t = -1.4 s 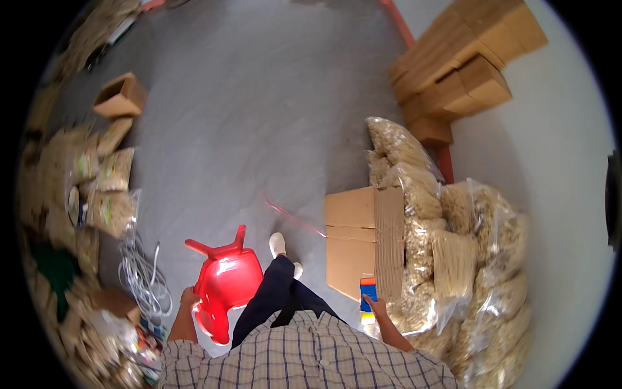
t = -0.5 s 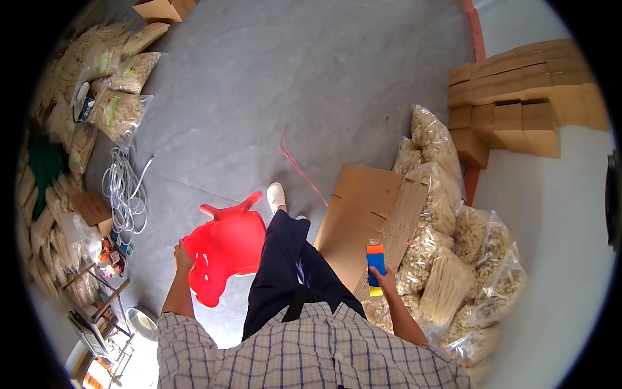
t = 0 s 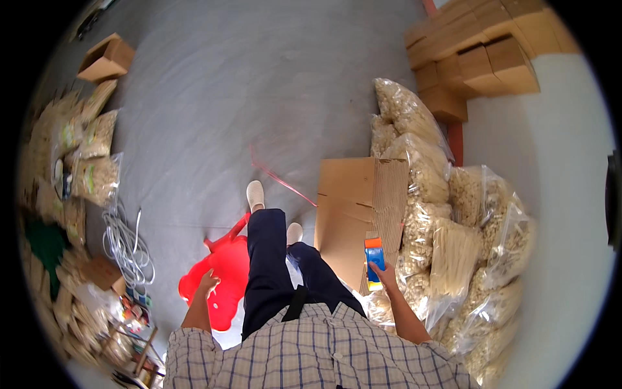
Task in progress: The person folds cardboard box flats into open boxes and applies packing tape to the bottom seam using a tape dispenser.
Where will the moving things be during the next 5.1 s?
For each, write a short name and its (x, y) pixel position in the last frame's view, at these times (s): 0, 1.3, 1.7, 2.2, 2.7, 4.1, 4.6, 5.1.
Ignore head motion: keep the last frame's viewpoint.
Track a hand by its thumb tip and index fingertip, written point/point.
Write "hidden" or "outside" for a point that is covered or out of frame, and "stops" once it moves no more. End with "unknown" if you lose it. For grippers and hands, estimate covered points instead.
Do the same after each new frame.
red plastic chair: (222, 274) (202, 248) (202, 248) (202, 248) (202, 248) hidden hidden hidden
blue and orange tape dispenser: (374, 260) (380, 228) (373, 219) (378, 213) (314, 166) (325, 238) (291, 205) (337, 170)
brown cardboard box: (344, 220) (344, 199) (367, 206) (289, 149) (259, 156) (273, 172) (272, 187) (276, 176)
left hand: (217, 281)/(209, 269) (356, 210)/(371, 206) (340, 202)/(343, 199) (265, 122)/(266, 119) (221, 128)/(223, 124) (211, 149)/(227, 133) (231, 201)/(240, 172) (262, 148)/(257, 144)
right hand: (370, 263)/(370, 267) (360, 231)/(380, 234) (352, 223)/(371, 225) (355, 217)/(375, 212) (304, 182)/(319, 173) (312, 250)/(324, 240) (282, 217)/(290, 210) (333, 177)/(338, 172)

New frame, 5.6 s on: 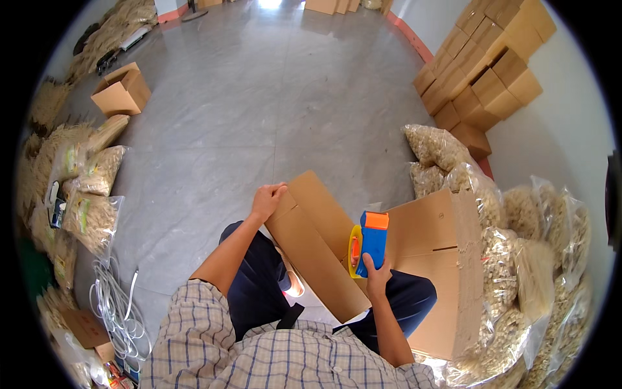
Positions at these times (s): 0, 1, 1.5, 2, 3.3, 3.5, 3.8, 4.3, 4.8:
blue and orange tape dispenser: (369, 244) (333, 214) (320, 222) (317, 219) (328, 243) (326, 239) (373, 298) (335, 254) (360, 302)
brown cardboard box: (319, 243) (322, 251) (326, 251) (326, 249) (319, 249) (323, 251) (321, 249) (291, 194) (292, 194)
left hand: (285, 187)/(284, 184) (291, 190)/(292, 186) (292, 182)/(292, 192) (299, 186)/(297, 192) (288, 182)/(289, 194) (295, 189)/(292, 190) (290, 183)/(283, 194) (297, 198)/(291, 175) unknown
right hand: (365, 253)/(372, 247) (348, 222)/(340, 215) (329, 228)/(325, 225) (324, 224)/(321, 221) (339, 245)/(335, 246) (338, 242)/(332, 244) (383, 302)/(378, 303) (342, 260)/(343, 257) (363, 301)/(363, 305)

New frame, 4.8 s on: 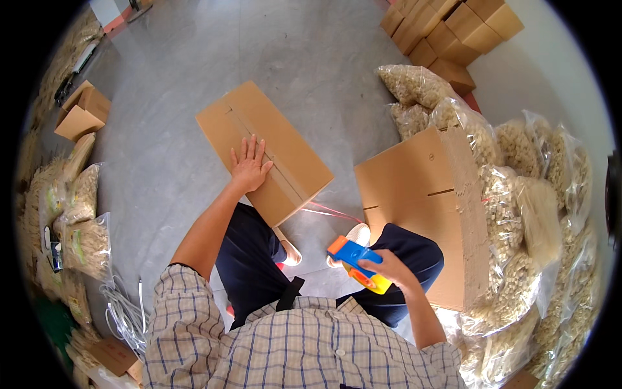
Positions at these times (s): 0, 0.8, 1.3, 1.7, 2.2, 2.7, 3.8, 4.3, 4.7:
blue and orange tape dispenser: (358, 264) (335, 237) (365, 210) (365, 144) (478, 229) (480, 270) (512, 288) (483, 186) (354, 199)
brown cardboard box: (268, 160) (269, 159) (289, 170) (259, 71) (256, 82) stops
brown cardboard box: (413, 201) (413, 201) (413, 201) (413, 201) (413, 201) (413, 201) (412, 197) (318, 163) (290, 192)
right hand: (360, 263)/(361, 266) (351, 219)/(341, 224) (369, 196)/(365, 199) (359, 152)/(361, 148) (471, 239)/(474, 231) (463, 276)/(477, 280) (510, 313)/(514, 300) (456, 211)/(471, 191) (341, 235)/(367, 201)

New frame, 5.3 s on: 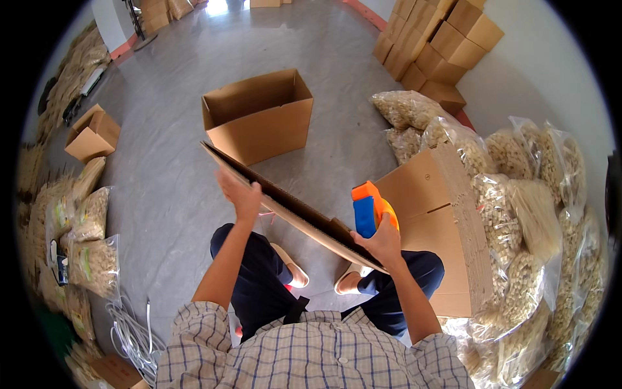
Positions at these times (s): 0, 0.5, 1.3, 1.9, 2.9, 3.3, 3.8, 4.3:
blue and orange tape dispenser: (372, 211) (425, 237) (347, 252) (382, 222) (299, 196) (305, 215) (301, 209) (319, 230)
brown cardboard box: (296, 214) (309, 214) (315, 230) (309, 237) (312, 243) (312, 238) stops
left hand: (251, 181)/(227, 167) (232, 175)/(246, 153) (260, 251)/(271, 215) (283, 188)/(264, 169) (276, 187)/(276, 180) (271, 181)/(269, 176) (277, 179)/(275, 182) (269, 191)/(268, 193)
right hand: (354, 235)/(381, 217) (410, 248)/(421, 243) (344, 272)/(356, 253) (379, 235)/(380, 224) (309, 217)/(307, 201) (315, 221)/(313, 217) (309, 219)/(309, 214) (325, 241)/(325, 236)

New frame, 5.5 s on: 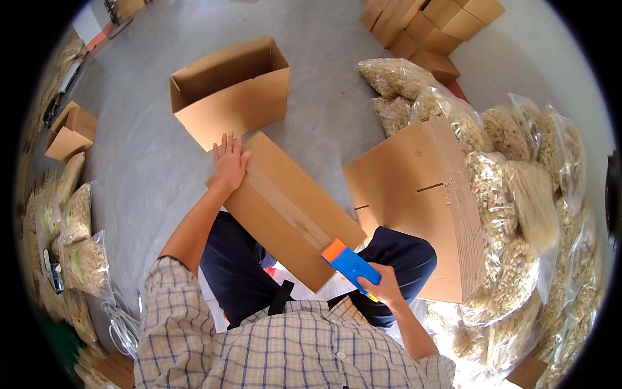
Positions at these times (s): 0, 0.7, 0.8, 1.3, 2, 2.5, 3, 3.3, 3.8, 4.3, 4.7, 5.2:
blue and orange tape dispenser: (351, 266) (363, 274) (348, 261) (325, 250) (390, 168) (373, 190) (451, 221) (485, 248) (464, 252) (461, 260) (495, 262) (474, 182)
brown cardboard box: (285, 209) (267, 189) (265, 186) (253, 171) (244, 156) (241, 133) (246, 132) (225, 102) (216, 91) stops
brown cardboard box: (403, 197) (403, 197) (403, 197) (403, 197) (403, 197) (403, 197) (403, 197) (403, 197) (403, 197) (406, 205) (403, 215) (324, 151)
right hand: (357, 280)/(358, 270) (357, 275)/(367, 280) (334, 257)/(347, 262) (322, 233)/(321, 244) (395, 183)/(391, 176) (373, 202)/(376, 191) (454, 239)/(454, 228) (475, 255)/(486, 256) (444, 259)/(464, 261) (449, 270)/(465, 272) (498, 286)/(501, 272) (451, 208)/(476, 194)

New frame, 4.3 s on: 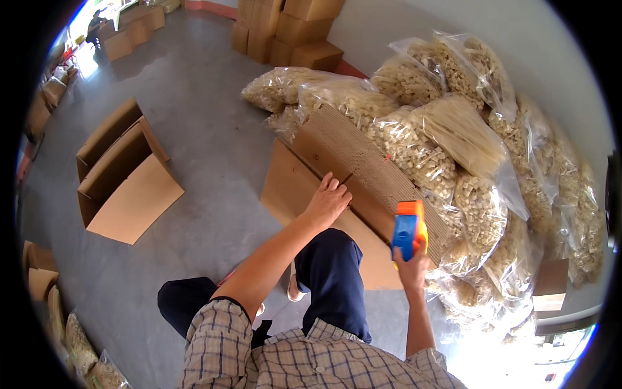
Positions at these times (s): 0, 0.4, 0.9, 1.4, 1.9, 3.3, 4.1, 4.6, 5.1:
blue and orange tape dispenser: (408, 230) (440, 219) (358, 165) (259, 251) (259, 280) (268, 230) (258, 261) (194, 250) (210, 259)
brown cardboard box: (326, 209) (319, 233) (200, 227) (185, 297) (181, 300) (218, 273) (222, 282) (219, 288) (202, 293)
left hand: (337, 205)/(349, 194) (307, 204)/(311, 201) (163, 201)/(165, 201) (155, 265)/(155, 264) (140, 256)/(141, 253) (203, 300)/(196, 260) (175, 240)/(174, 234) (179, 239)/(177, 230) (174, 239)/(181, 248)
right hand: (399, 247)/(419, 239) (454, 241)/(454, 222) (344, 206)/(371, 173) (260, 287)/(269, 251) (259, 317)/(273, 276) (276, 256)/(282, 235) (266, 271)/(266, 258) (203, 251)/(206, 247) (219, 260)/(221, 256)

